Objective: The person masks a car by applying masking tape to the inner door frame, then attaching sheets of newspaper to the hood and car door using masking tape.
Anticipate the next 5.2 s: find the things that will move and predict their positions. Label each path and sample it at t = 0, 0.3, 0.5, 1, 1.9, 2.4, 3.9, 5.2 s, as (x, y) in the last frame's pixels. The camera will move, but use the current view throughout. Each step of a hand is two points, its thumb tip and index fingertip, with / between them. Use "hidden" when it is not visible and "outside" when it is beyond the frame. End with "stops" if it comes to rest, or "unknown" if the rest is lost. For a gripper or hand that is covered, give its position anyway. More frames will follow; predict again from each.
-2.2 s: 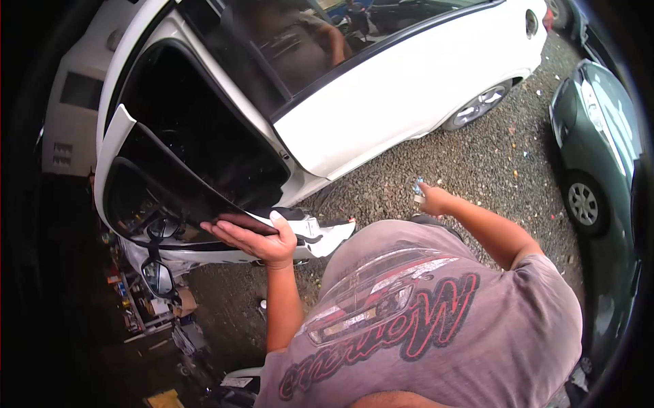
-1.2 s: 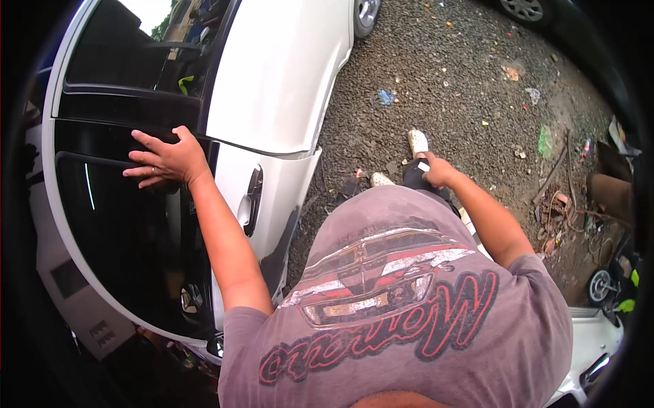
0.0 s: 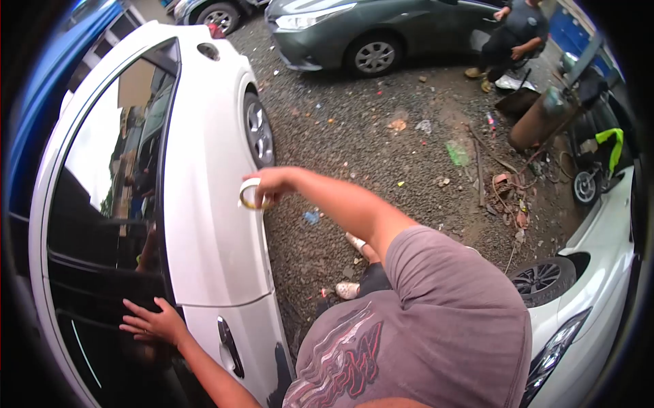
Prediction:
masking tape roll: (255, 194) (333, 265) (367, 260) (377, 239) (383, 225) (388, 239) (363, 299) (372, 281)
left hand: (150, 301)/(124, 299) (267, 307)/(255, 293) (276, 322)/(263, 309) (297, 341)/(285, 332) (355, 366)/(353, 368) (357, 381)/(353, 381) outside outside
right hand: (260, 205)/(243, 182) (342, 272)/(328, 268) (375, 266)/(367, 262) (383, 245)/(387, 247) (392, 228)/(394, 228) (394, 244)/(397, 242) (371, 301)/(375, 298) (377, 283)/(369, 280)

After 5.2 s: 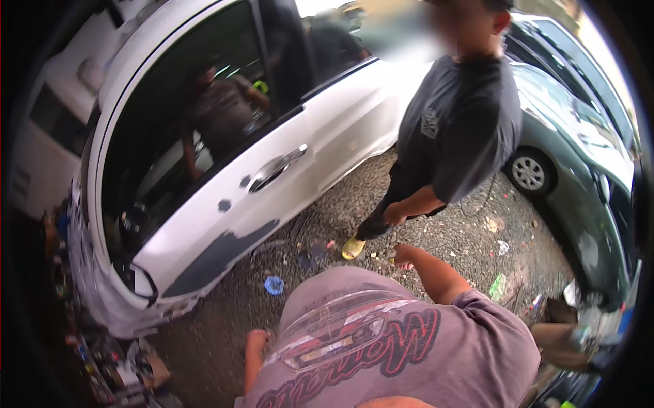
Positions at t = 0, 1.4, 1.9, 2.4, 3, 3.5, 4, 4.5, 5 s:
masking tape roll: (394, 259) hidden hidden hidden (242, 274) (109, 211) (74, 180) stops
left hand: (269, 334)/(267, 336) (293, 353)/(291, 358) (318, 364)/(311, 369) (319, 366)/(315, 370) (225, 347)/(223, 344) (128, 306)/(123, 302) (83, 287)/(81, 286) (82, 280)/(85, 284) (86, 279)/(90, 291)
right hand: (396, 263)/(393, 258) (387, 271)/(384, 268) (394, 268)/(393, 266) (369, 267)/(370, 266) (245, 283)/(253, 287) (115, 231)/(113, 228) (80, 193)/(78, 190) (83, 188)/(78, 185) (84, 185)/(81, 182)

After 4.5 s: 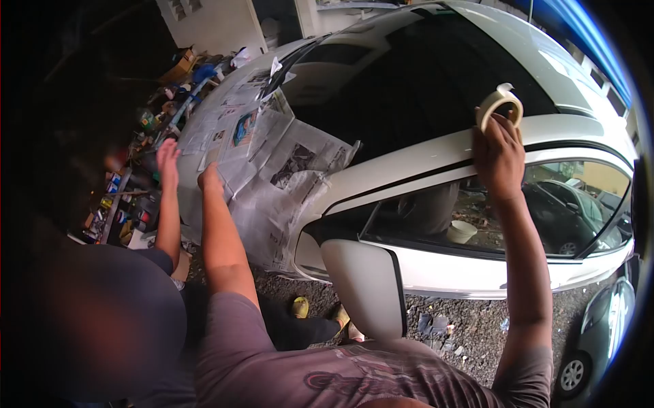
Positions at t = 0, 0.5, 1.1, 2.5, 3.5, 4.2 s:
masking tape roll: (500, 112) (498, 111) (499, 113) (497, 114) (353, 118) (324, 98)
newspaper sheet with turquoise picture: (237, 133) (238, 133) (226, 130) (262, 130) (263, 137) hidden
left hand: (215, 161)/(210, 167) (213, 159)/(202, 173) (195, 122)/(191, 124) (294, 166)/(304, 140) (293, 146)/(298, 138) (200, 74)/(200, 69)
right hand: (482, 130)/(483, 118) (479, 127)/(474, 115) (480, 126)/(476, 113) (473, 124)/(473, 112) (335, 139)/(333, 127) (299, 118)/(316, 102)

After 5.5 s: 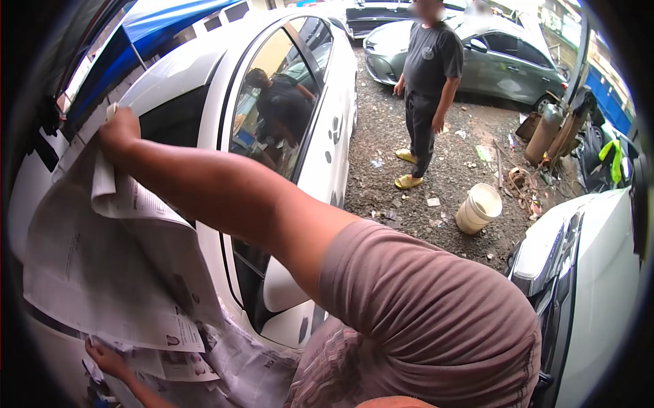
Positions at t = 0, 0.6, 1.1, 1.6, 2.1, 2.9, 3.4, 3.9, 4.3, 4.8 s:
masking tape roll: (112, 110) (165, 25) (172, 10) hidden hidden hidden hidden (41, 305) (88, 306) (125, 346)
newspaper sheet with turquoise picture: hidden (180, 337) (167, 288) (127, 335) (87, 394) (163, 373) (158, 398) stops
large text-covered newspaper sheet: (118, 255) (107, 179) (100, 139) (177, 103) (267, 83) (125, 223) outside outside (146, 405) (157, 396)
left hand: (94, 343)/(87, 337) (101, 290)/(95, 280) (132, 254)/(129, 239) unknown
right hand: (110, 129)/(113, 123) (155, 40)/(156, 38) (160, 22)/(165, 19) unknown

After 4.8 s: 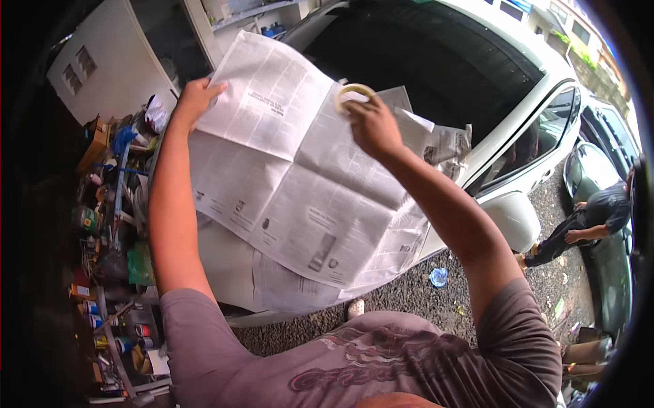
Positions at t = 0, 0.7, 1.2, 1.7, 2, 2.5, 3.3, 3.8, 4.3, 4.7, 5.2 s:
masking tape roll: (355, 100) (313, 111) (334, 127) (365, 214) (371, 190) (329, 174) (436, 87) (398, 88) (397, 177) outside outside
large text-covered newspaper sheet: (296, 163) (243, 43) (281, 60) (326, 122) (237, 121) (209, 101) (65, 219) (151, 235) outside outside outside
newspaper sheet with green photo: hidden hidden hidden hidden (333, 154) (275, 169) (334, 139) (335, 160) (447, 221) stops
right hand: (356, 118)/(346, 105) (310, 130)/(303, 114) (329, 145)/(331, 126) (377, 202)/(351, 193) (372, 191)/(367, 165) (319, 150)/(325, 147) (408, 91)/(418, 67) (363, 102)/(372, 70) (356, 270)/(312, 143) outside outside

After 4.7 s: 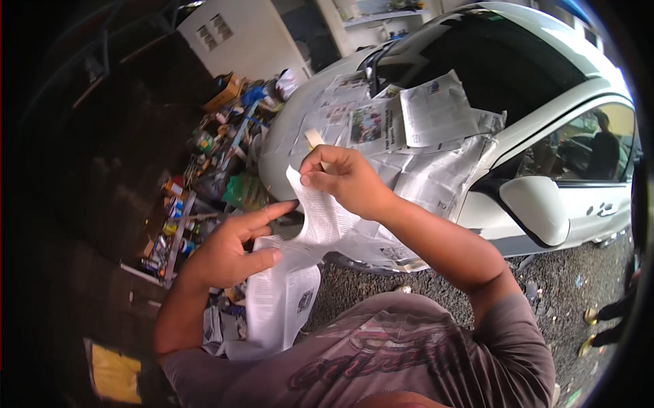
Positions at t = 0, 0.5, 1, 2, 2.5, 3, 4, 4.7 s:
masking tape roll: (318, 145) (349, 167) (384, 177) (394, 172) (419, 183) (543, 228) hidden hidden
large text-covered newspaper sheet: (291, 260) (320, 280) (336, 262) (352, 250) (366, 249) (373, 148) (369, 83) (387, 90)
newspaper sheet with blue photo and headline: hidden hidden hidden hidden hidden (462, 220) (528, 363) (540, 407)
left hand: (278, 254)/(288, 205) (304, 248)/(307, 236) (315, 235)/(314, 234) (335, 226)/(339, 202) (360, 213)/(370, 198) (290, 66)/(291, 57) (348, 54)/(348, 44) (420, 106)/(419, 95)
right hand: (305, 180)/(303, 176) (328, 210)/(329, 208) (351, 222)/(352, 207) (369, 214)/(373, 208) (386, 217)/(393, 211) (517, 231)/(521, 229) unknown

